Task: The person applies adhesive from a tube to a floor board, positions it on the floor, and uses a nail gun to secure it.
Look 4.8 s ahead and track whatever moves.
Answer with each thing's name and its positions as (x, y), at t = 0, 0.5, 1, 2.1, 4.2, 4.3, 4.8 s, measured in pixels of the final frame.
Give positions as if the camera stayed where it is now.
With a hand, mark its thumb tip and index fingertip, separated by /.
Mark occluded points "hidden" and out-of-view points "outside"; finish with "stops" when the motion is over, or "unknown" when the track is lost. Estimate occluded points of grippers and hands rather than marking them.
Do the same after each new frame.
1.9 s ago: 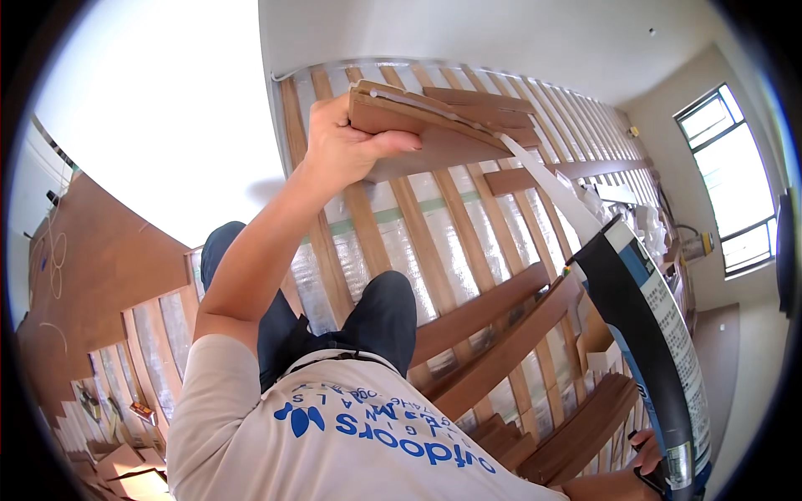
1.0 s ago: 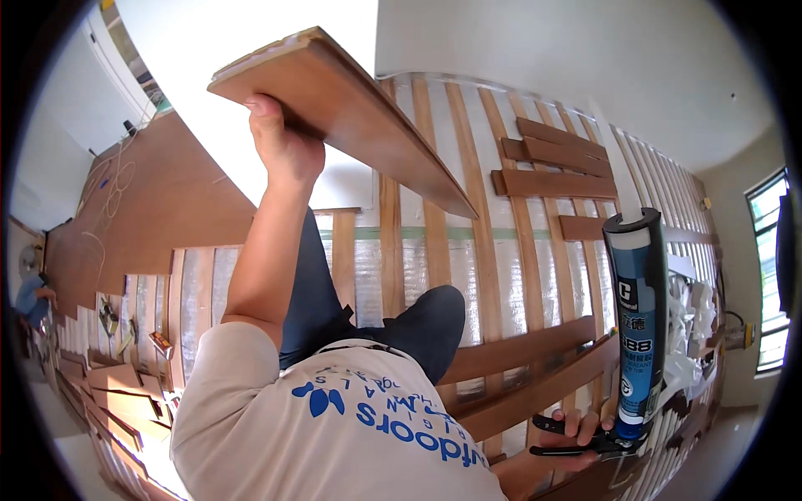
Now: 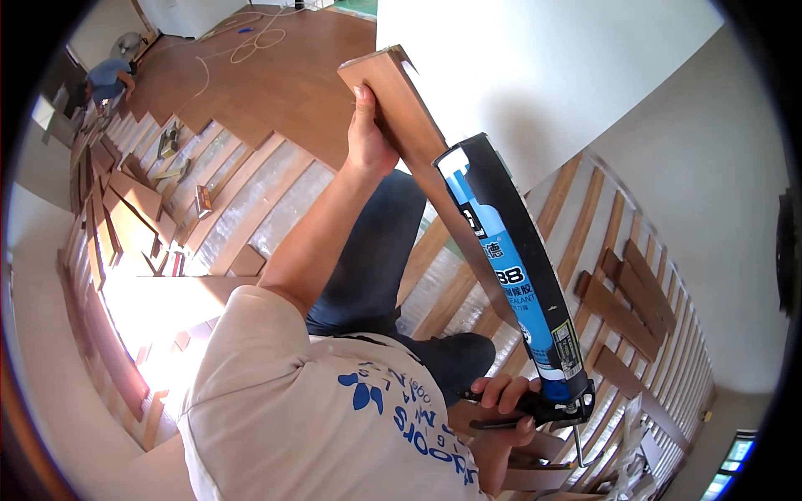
brown wooden floor board: (432, 169) (422, 163) (424, 166) (427, 184) (399, 235) (407, 240) (416, 236)
caulking gun with adhesive tube: (514, 269) (519, 278) (542, 326) (562, 344) (512, 346) (503, 346) (491, 310)
left hand: (352, 87)/(392, 75) (341, 87)/(381, 75) (337, 79)/(370, 65) (336, 76)/(365, 62) (302, 166)/(311, 173) (314, 171)/(323, 177) (341, 183)/(354, 190)
right hand: (531, 425)/(532, 379) (544, 420)/(518, 407) (538, 429)/(531, 405) (566, 440)/(549, 403) (494, 371)/(510, 371) (481, 375)/(501, 374) (477, 296)/(471, 295)

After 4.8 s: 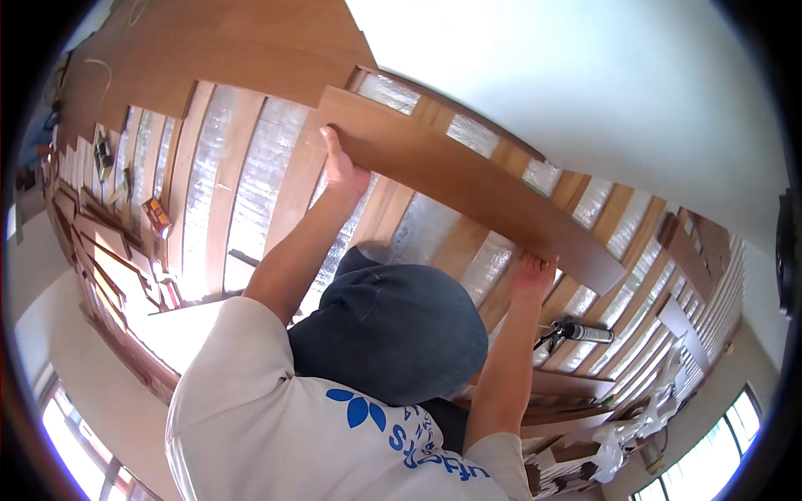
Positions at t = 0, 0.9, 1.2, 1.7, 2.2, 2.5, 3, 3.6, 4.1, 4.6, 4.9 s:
brown wooden floor board: (470, 182) (466, 142) (476, 144) (479, 150) (475, 146) (475, 145) (488, 153) (483, 150) (479, 153) (482, 149) (475, 152)
left hand: (324, 126)/(350, 122) (372, 120)/(381, 152) (376, 118)/(380, 151) (374, 121)/(372, 152) (390, 136)/(376, 149) (418, 119)/(399, 130) (422, 117)/(404, 126) (417, 121)/(400, 131) (417, 122)/(399, 132) (379, 124)/(369, 122) (336, 132)/(324, 123)
right hand: (557, 256)/(547, 247) (580, 239)/(574, 218) (586, 236)/(577, 222) (574, 229)/(556, 236) (559, 223)/(543, 238) (554, 227)/(547, 240) (606, 218)/(616, 232) (590, 211)/(609, 226) (580, 199)/(600, 213) (507, 206)/(556, 198) (498, 209)/(550, 193)

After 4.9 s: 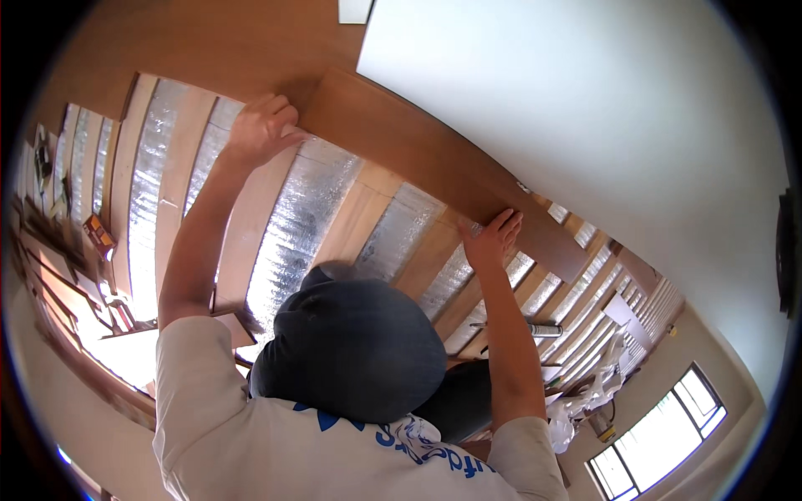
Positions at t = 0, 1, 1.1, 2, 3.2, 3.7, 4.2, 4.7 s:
brown wooden floor board: (445, 165) (464, 167) (460, 168) (450, 147) (486, 147) stops
left hand: (300, 136)/(286, 126) (291, 89)/(279, 85) (304, 70)/(292, 75) (296, 71)/(292, 77) (258, 237)/(245, 205) (231, 335)/(216, 310) (245, 411)/(234, 392) (229, 360)/(222, 354)
right hand: (460, 223)/(513, 210) (473, 232)/(523, 216) (475, 233)/(525, 216) (392, 186)/(387, 163) (517, 312)/(515, 331) (536, 322)/(533, 332) (532, 319)/(539, 326) (504, 313)/(518, 309)

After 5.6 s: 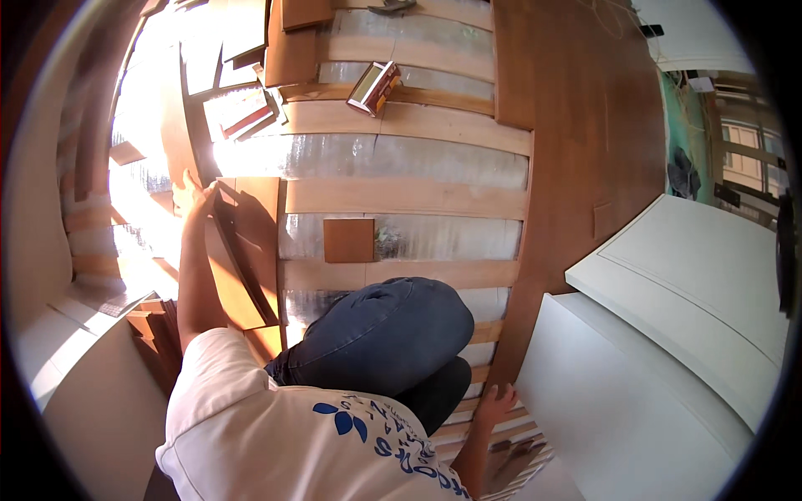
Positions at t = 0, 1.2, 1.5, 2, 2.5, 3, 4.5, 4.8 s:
long loose wooden plank: (186, 157) (184, 110) (184, 110) (184, 110) (184, 110) (184, 110) hidden hidden
yellow-green pneumatic nail gun with hose: outside outside outside outside outside outside (483, 483) (403, 478)
claw hammer with yellow handle: (393, 6) (393, 6) (393, 6) (393, 6) outside (369, 2) (382, 117) hidden
left hand: (213, 184)/(184, 168) (361, 87)/(364, 75) (361, 88)/(363, 74) (360, 93)/(363, 77) (360, 90)/(363, 76) (354, 92)/(358, 77) (345, 63)/(348, 58) (474, 149)/(488, 139)
right hand: (495, 386)/(510, 386) outside outside outside (385, 3)/outside (392, 12)/(410, 6) (489, 492)/(486, 486) (410, 496)/(411, 492)

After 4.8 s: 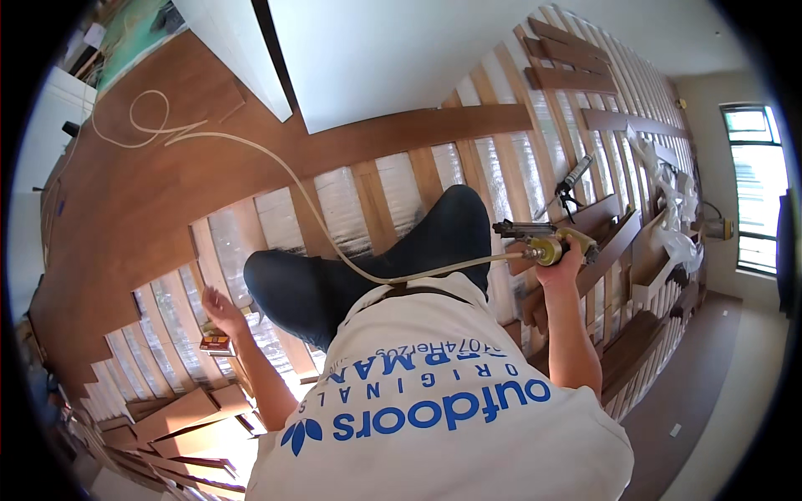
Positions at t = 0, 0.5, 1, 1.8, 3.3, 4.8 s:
yellow-green pneumatic nail gun with hose: (545, 242) (568, 276) (554, 213) (528, 228) (521, 146) (527, 160)
left hand: (218, 294)/(208, 287) (388, 245)/(379, 245) (450, 175)/(450, 172) (505, 108)/(508, 103) stops
right hand: (566, 236)/(560, 235) (590, 274)/(585, 275) (555, 207)/(552, 210) (530, 218)/(529, 222) (527, 153)/(517, 153) (527, 161)/(521, 163)

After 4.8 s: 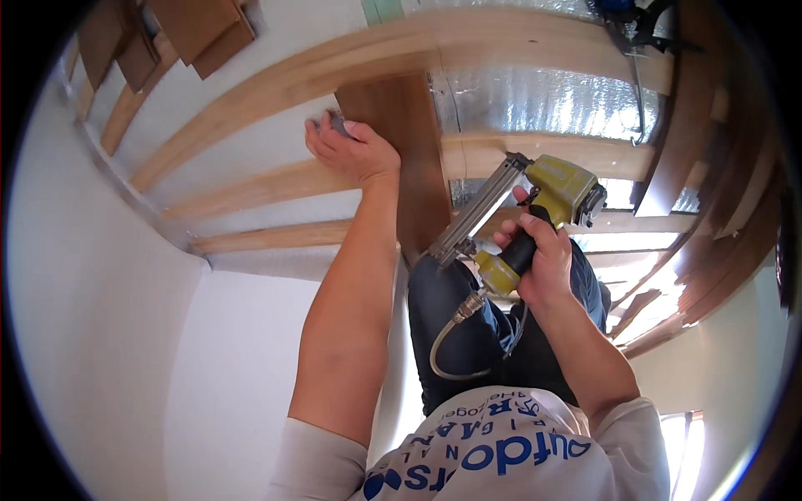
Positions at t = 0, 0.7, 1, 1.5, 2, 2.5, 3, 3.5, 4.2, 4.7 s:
yellow-green pneumatic nail gun with hose: (526, 219) (466, 224) (451, 221) (447, 224) (453, 238) (466, 254) (506, 236) (476, 242) (332, 215) (332, 221)
left hand: (350, 123)/(327, 114) (411, 38)/(425, 0) (406, 44)/(423, 6) (401, 40)/(426, 3) (395, 40)/(423, 1) (390, 42)/(417, 5) (404, 33)/(419, 6) (473, 163)/(458, 140) (469, 151)/(456, 121) (468, 160)/(470, 141)
right hand: (528, 216)/(523, 194) (482, 241)/(479, 206) (467, 232)/(466, 201) (458, 229)/(463, 202) (463, 237)/(465, 212) (475, 257)/(479, 229) (507, 257)/(512, 217) (467, 287)/(484, 201) (323, 224)/(335, 201) (333, 234)/(343, 216)

